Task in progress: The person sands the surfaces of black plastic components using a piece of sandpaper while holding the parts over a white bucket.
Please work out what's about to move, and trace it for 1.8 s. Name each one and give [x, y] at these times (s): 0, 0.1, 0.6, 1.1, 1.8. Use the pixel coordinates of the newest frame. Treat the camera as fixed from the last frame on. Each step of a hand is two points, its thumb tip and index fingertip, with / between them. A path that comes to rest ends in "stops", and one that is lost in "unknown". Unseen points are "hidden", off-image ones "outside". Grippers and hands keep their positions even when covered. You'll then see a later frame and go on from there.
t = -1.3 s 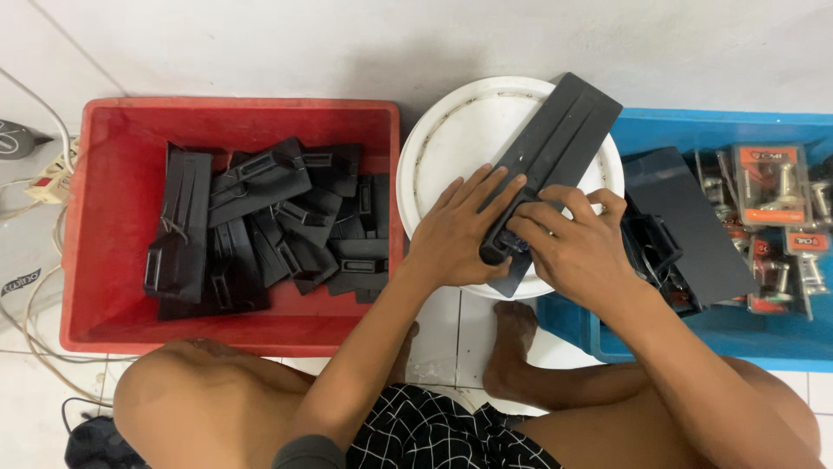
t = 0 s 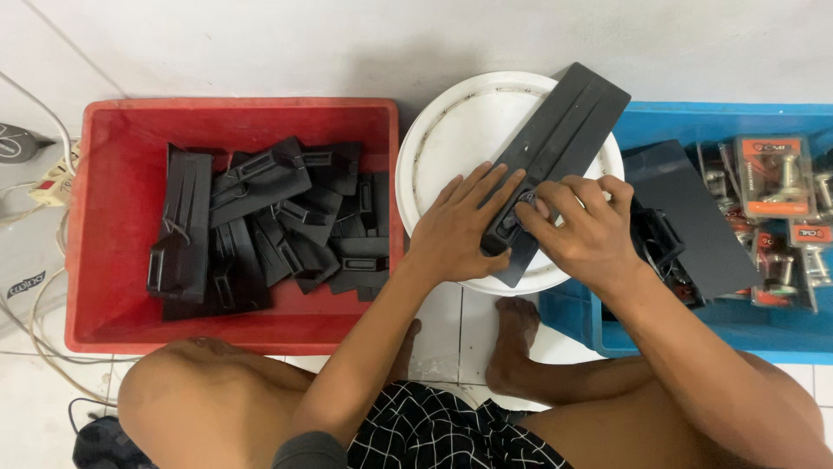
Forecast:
long black plastic trowel plate: [553, 169] [551, 170] [551, 174] [511, 173] [495, 198]
small blue-grey sandpaper piece: [530, 203] [529, 208] [590, 188] [570, 245] [573, 202]
left hand: [507, 260]/[520, 177] [507, 256]/[518, 174] [520, 254]/[489, 241] [554, 271]/[521, 270] [534, 213]/[544, 181]
right hand: [540, 193]/[523, 207] [554, 197]/[530, 207] [602, 207]/[601, 182] [559, 248]/[551, 239] [573, 212]/[575, 212]

